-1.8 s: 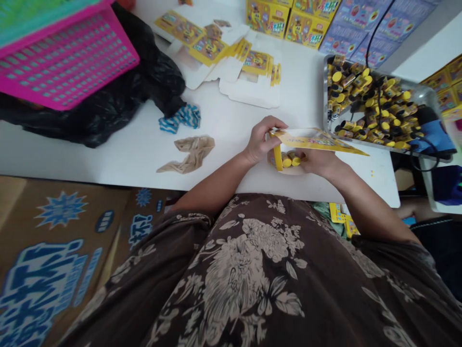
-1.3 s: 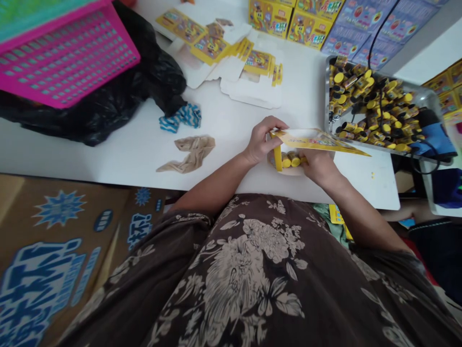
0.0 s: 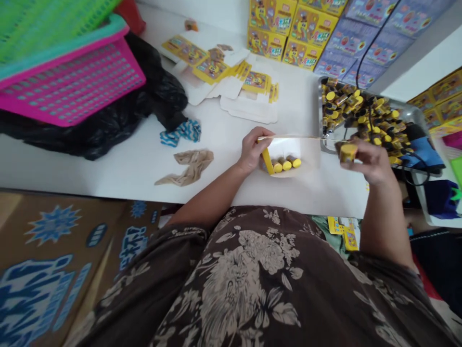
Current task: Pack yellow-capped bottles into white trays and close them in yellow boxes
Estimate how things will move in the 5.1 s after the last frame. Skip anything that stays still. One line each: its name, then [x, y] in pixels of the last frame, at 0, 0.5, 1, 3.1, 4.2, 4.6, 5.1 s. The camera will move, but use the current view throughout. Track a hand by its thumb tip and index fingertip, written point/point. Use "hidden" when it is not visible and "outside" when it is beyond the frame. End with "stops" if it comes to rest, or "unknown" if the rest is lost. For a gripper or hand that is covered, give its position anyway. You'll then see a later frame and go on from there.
yellow carton with white interior and hinged lid: [290, 156] [293, 159] [295, 160] [296, 153] [314, 151] stops
bunch of yellow-capped bottles: [347, 151] [274, 158] [276, 159] [275, 161] hidden hidden hidden
bunch of yellow-capped bottles: hidden hidden hidden [331, 120] [359, 149] [312, 156] [318, 161]
left hand: [272, 138]/[271, 139] [273, 144]/[276, 142] [273, 147]/[276, 143] [271, 138]/[271, 144] [302, 159]/[295, 155] [307, 156]/[307, 152] [295, 169]/[297, 163]
right hand: [330, 159]/[339, 155] [269, 166]/[263, 161] [283, 161]/[286, 163] [321, 118]/[328, 118] [340, 154]/[350, 138] [310, 167]/[306, 156] [314, 167]/[314, 159]

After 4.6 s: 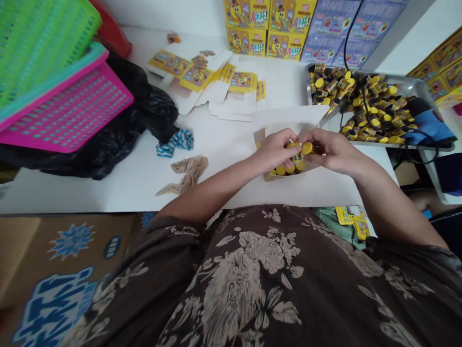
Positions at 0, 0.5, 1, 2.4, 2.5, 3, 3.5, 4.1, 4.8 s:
bunch of yellow-capped bottles: [303, 148] [311, 152] [308, 159] [303, 166] [303, 166] [303, 166] hidden hidden hidden
bunch of yellow-capped bottles: hidden hidden hidden [345, 130] [342, 132] [348, 127] [292, 154] [292, 158] [292, 158]
left hand: [299, 148]/[298, 144] [290, 164]/[292, 157] [290, 169]/[292, 174] [307, 146]/[308, 154] [303, 150]/[301, 159] [276, 163]/[276, 169] [279, 164]/[279, 168] [282, 161]/[282, 165] [293, 150]/[290, 153]
right hand: [301, 160]/[297, 148] [308, 159]/[306, 151] [309, 161]/[310, 163] [337, 138]/[341, 136] [335, 139]/[341, 140] [345, 127]/[343, 117] [294, 160]/[291, 155] [320, 141]/[322, 143] [322, 108]/[324, 103]

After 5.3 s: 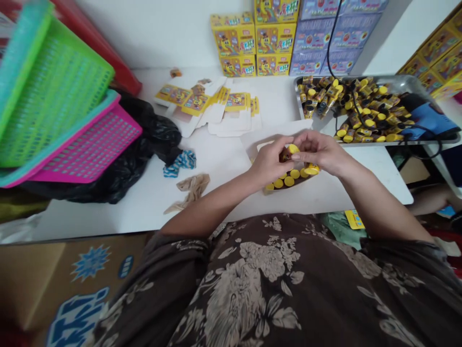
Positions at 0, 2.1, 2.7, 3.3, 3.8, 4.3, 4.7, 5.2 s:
yellow carton with white interior and hinged lid: [286, 157] [286, 157] [286, 157] [266, 156] [277, 154] [274, 162] [274, 162] [269, 157]
bunch of yellow-capped bottles: [297, 156] [275, 158] [267, 160] [256, 164] [256, 164] [256, 164] [256, 164] hidden
bunch of yellow-capped bottles: hidden hidden hidden hidden hidden hidden [309, 102] [312, 144]
right hand: [288, 157]/[294, 150] [274, 160]/[271, 155] [267, 162]/[267, 160] [269, 155]/[264, 159] [280, 167]/[280, 171] [319, 106]/[328, 115] [304, 112]/[306, 103] [309, 141]/[307, 127]

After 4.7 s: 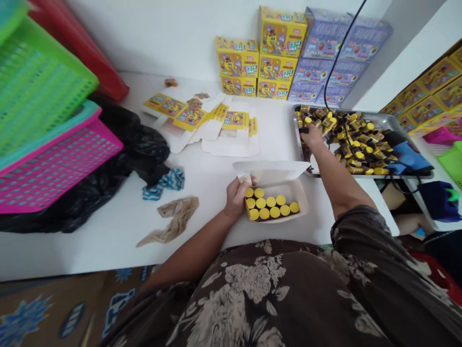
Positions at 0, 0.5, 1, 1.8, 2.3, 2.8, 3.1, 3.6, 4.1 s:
bunch of yellow-capped bottles: [307, 130] [319, 186] [304, 209] [316, 206] [306, 199] [282, 192] [284, 190] [286, 192] [285, 196]
left hand: [247, 178]/[252, 181] [283, 194]/[274, 188] [308, 197]/[295, 197] [258, 191]/[264, 191] [305, 204]/[300, 194] [286, 199]/[282, 190] [282, 196]/[284, 190] [279, 196]/[283, 194] [275, 186]/[281, 189]
right hand: [302, 138]/[304, 130] [318, 184]/[313, 165] [302, 224]/[297, 195] [317, 208]/[315, 194] [305, 204]/[305, 194] [323, 186]/[319, 185] [313, 189]/[315, 192] [333, 163]/[335, 162] unknown

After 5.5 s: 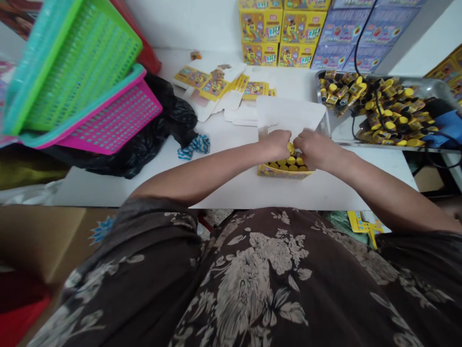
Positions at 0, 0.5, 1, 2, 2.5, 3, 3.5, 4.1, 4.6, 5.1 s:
yellow carton with white interior and hinged lid: [289, 141] [289, 141] [289, 141] [289, 141] [287, 143] [287, 148] stops
left hand: [282, 156]/[289, 147] [282, 153]/[284, 143] [286, 154]/[290, 144] [286, 149]/[291, 150] [252, 131]/[258, 142] unknown
right hand: [304, 152]/[293, 152] [294, 157]/[293, 158] [300, 154]/[297, 157] [331, 153]/[325, 152] [346, 98]/[351, 91] [338, 85]/[349, 80] [331, 79]/[339, 81] [319, 112]/[330, 108] [327, 126]/[331, 118] unknown

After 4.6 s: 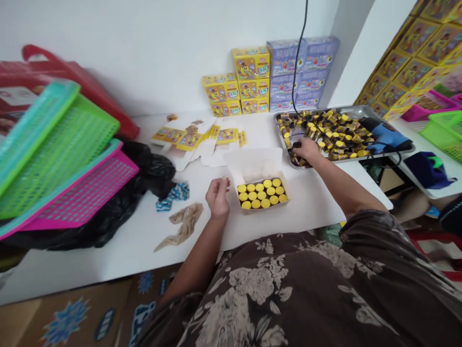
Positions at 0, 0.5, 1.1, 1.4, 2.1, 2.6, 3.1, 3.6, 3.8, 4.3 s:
bunch of yellow-capped bottles: [297, 146] [293, 153] [282, 171] [267, 188] [262, 180] [265, 180] [255, 183] [255, 192] [258, 185] [258, 186]
left hand: [224, 176]/[226, 182] [250, 183]/[249, 183] [269, 169]/[270, 172] [264, 180]/[260, 182] [249, 186]/[246, 179] [243, 186]/[248, 183] [238, 171]/[232, 174] [246, 179]/[243, 183] [246, 180]/[242, 185] [239, 180]/[243, 189]

